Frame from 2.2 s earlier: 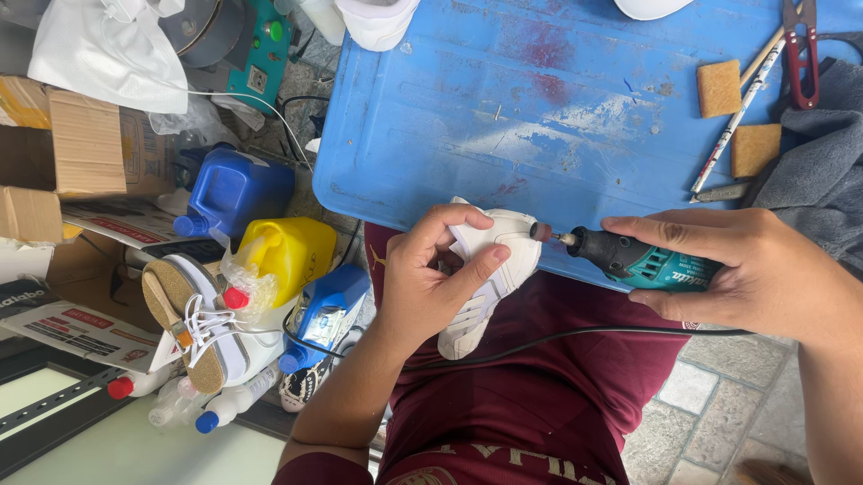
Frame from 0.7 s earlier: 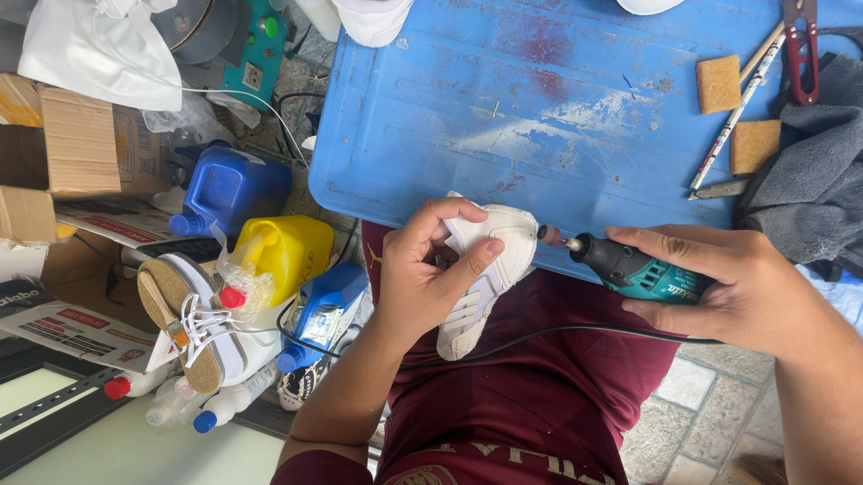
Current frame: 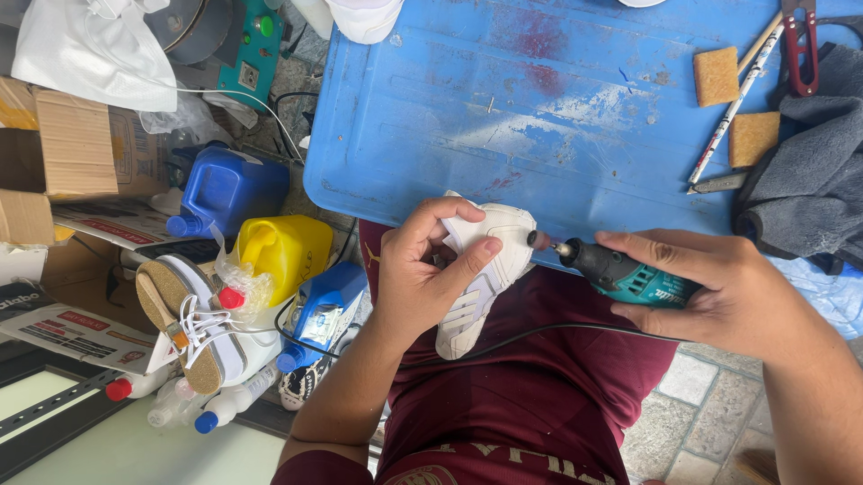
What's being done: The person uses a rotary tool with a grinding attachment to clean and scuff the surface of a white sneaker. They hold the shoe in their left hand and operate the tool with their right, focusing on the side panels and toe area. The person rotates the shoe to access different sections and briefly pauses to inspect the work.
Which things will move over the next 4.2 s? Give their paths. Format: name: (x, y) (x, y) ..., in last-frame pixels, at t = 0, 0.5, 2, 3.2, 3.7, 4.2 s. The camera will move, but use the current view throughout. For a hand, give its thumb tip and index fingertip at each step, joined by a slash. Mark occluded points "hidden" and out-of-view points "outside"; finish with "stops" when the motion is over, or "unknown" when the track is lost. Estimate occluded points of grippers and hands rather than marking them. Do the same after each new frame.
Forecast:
white sneaker with lavender panels and three stripes: (481, 279) (481, 279) (476, 247) stops
teal and black rotary tool: (627, 275) (620, 293) (639, 243) stops
left hand: (494, 243)/(479, 216) (495, 242)/(478, 215) (534, 163)/(522, 143) stops
right hand: (625, 325)/(603, 239) (637, 337)/(598, 260) (635, 292)/(614, 211) (631, 289)/(621, 208) stops

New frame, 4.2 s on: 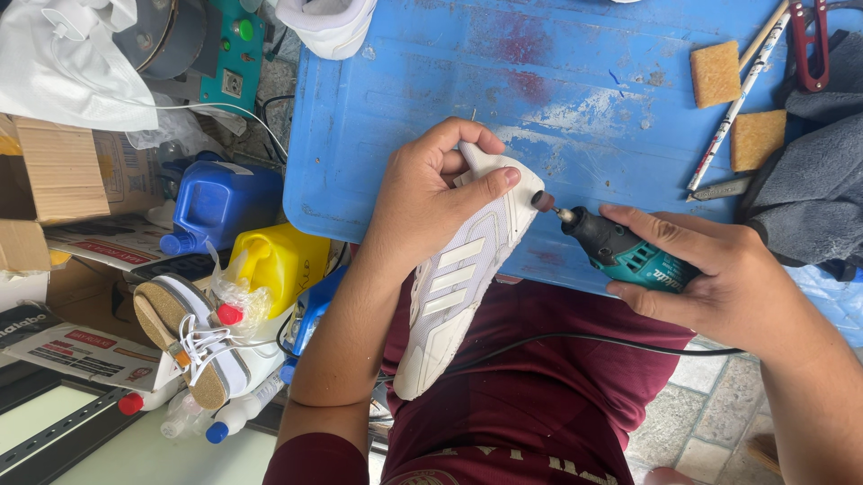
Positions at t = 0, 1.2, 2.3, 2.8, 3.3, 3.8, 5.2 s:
white sneaker with lavender panels and three stripes: (460, 267) (458, 266) (454, 264) (451, 264) (462, 270) (460, 270) (459, 289)
teal and black rotary tool: (630, 253) (616, 271) (612, 269) (604, 274) (629, 266) (617, 272) (676, 276)
left hand: (513, 176)/(500, 153) (512, 173)/(499, 151) (505, 169)/(495, 146) (502, 166)/(494, 143) (511, 170)/(495, 151) (509, 169)/(496, 147) (479, 240)/(457, 219)
right hand: (620, 300)/(613, 213) (608, 317)/(598, 232) (598, 317)/(592, 230) (593, 320)/(586, 235) (617, 314)/(613, 221) (607, 317)/(599, 228) (668, 315)/(656, 226)

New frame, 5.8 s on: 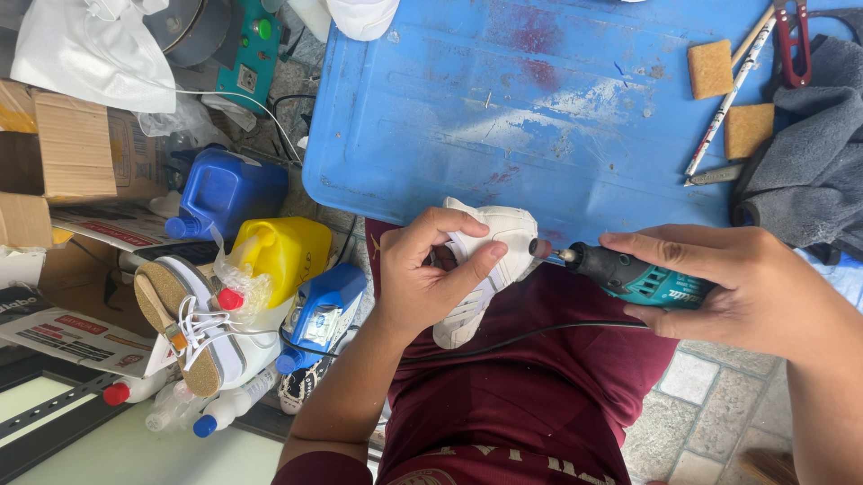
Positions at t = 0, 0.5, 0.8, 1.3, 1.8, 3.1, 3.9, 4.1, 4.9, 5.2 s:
teal and black rotary tool: (638, 276) (633, 272) (631, 273) (651, 267) (637, 258) (630, 280) (627, 286) (632, 280) (646, 267) (643, 260)
left hand: (498, 247)/(479, 231) (497, 245)/(478, 230) (496, 244)/(477, 228) (496, 244)/(476, 226) (500, 244)/(480, 229) (497, 240)/(480, 225) (501, 241)/(484, 226) (499, 240)/(482, 226) (511, 209)/(494, 189) (518, 191)/(502, 175)
right hand: (647, 323)/(610, 241) (636, 323)/(606, 238) (636, 323)/(602, 239) (660, 302)/(617, 230) (645, 297)/(603, 226) (642, 324)/(600, 245) (645, 326)/(600, 254) (640, 331)/(601, 246) (645, 315)/(623, 231) (637, 309)/(621, 224)

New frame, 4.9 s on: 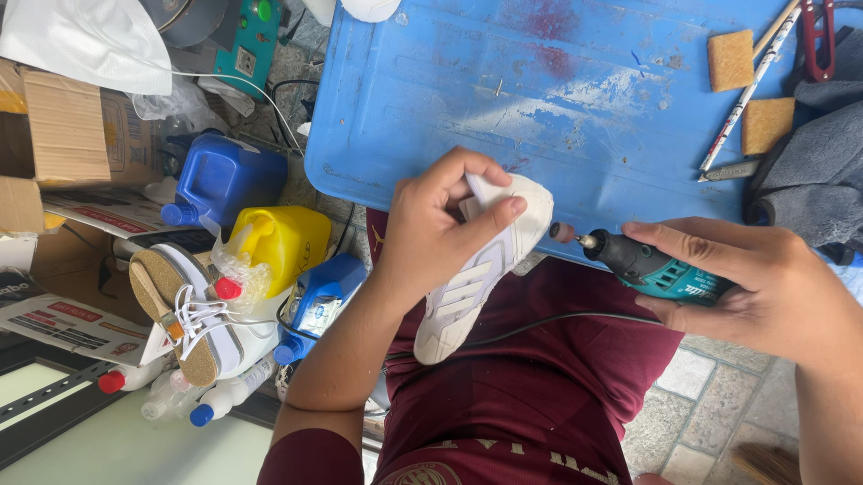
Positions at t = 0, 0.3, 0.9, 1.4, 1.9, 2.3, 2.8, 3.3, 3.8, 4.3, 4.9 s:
teal and black rotary tool: (654, 267) (651, 260) (638, 263) (636, 266) (634, 266) (633, 262) (626, 275) (626, 273) (621, 282) (642, 260) (630, 276)
left hand: (518, 205)/(500, 185) (526, 187)/(509, 170) (524, 191)/(508, 172) (524, 190)/(509, 171) (522, 190)/(507, 171) (523, 190)/(507, 173) (523, 188)/(507, 172) (520, 187)/(504, 171) (518, 189)/(501, 172) (521, 197)/(502, 179) (519, 195)/(503, 181)
right hand: (651, 316)/(632, 229) (643, 309)/(630, 222) (636, 312)/(616, 228) (633, 311)/(613, 228) (628, 314)/(612, 231) (624, 307)/(612, 224) (621, 320)/(606, 242) (614, 318)/(604, 236) (620, 329)/(601, 250) (638, 307)/(620, 221) (630, 323)/(607, 242)

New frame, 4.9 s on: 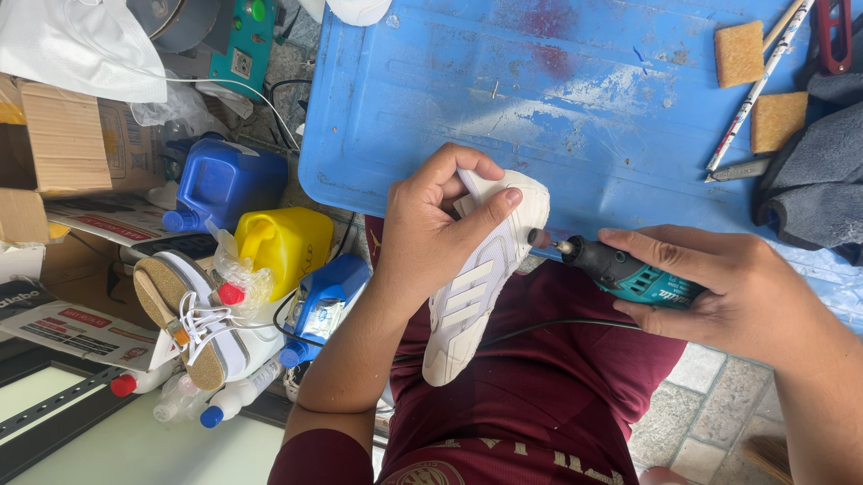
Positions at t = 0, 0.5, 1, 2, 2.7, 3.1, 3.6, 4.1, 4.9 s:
teal and black rotary tool: (631, 273) (634, 269) (624, 283) (660, 267) (641, 267) (636, 267) (635, 280) (641, 276) (638, 269)
left hand: (515, 194)/(498, 178) (513, 195)/(497, 177) (515, 194)/(496, 176) (511, 213)/(495, 195) (499, 241)/(481, 225) (499, 240)/(480, 227) (500, 239)/(481, 226) (504, 234)/(491, 219) (510, 213)/(490, 196)
right hand: (632, 321)/(607, 238) (628, 318)/(613, 231) (622, 330)/(594, 245) (654, 316)/(638, 228) (643, 319)/(615, 231) (638, 318)/(613, 232) (638, 331)/(604, 240) (641, 324)/(614, 240) (634, 319)/(615, 228)

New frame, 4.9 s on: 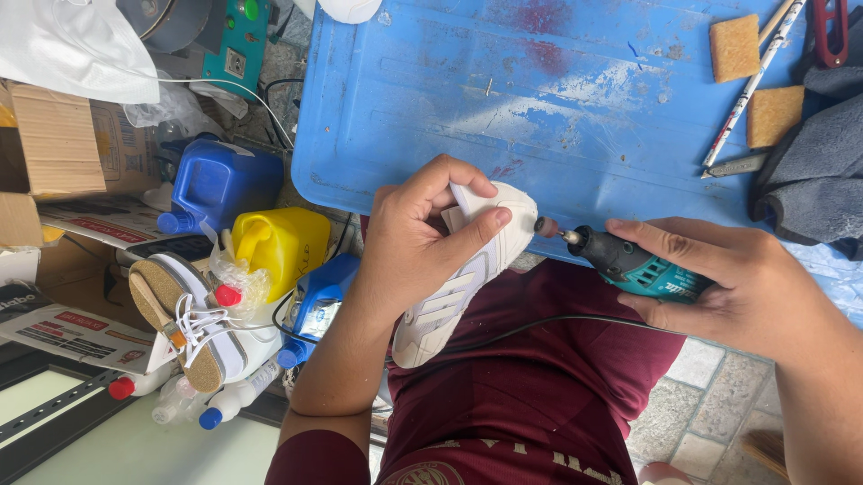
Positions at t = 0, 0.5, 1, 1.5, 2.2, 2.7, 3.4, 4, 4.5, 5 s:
white sneaker with lavender panels and three stripes: (461, 276) (460, 275) (460, 276) (460, 276) (456, 273) (462, 268) (460, 271) (500, 204) (492, 188) (490, 187)
teal and black rotary tool: (636, 265) (630, 266) (626, 274) (625, 274) (629, 254) (619, 260) (611, 284) (675, 240) (661, 207) (646, 196)
left hand: (507, 211)/(487, 194) (507, 209)/(489, 193) (508, 208)/(488, 192) (504, 209)/(485, 193) (488, 213)/(472, 195) (481, 228)/(463, 212) (474, 224)/(456, 209) (555, 139)/(570, 88) (558, 108)/(575, 82) (553, 110)/(565, 79)
right hand: (633, 316)/(613, 225) (629, 315)/(608, 228) (624, 321)/(602, 239) (627, 325)/(601, 240) (626, 303)/(613, 213) (611, 305)/(596, 220) (616, 329)/(586, 251) (656, 281)/(675, 193) (636, 253)/(657, 161) (625, 246)/(640, 153)

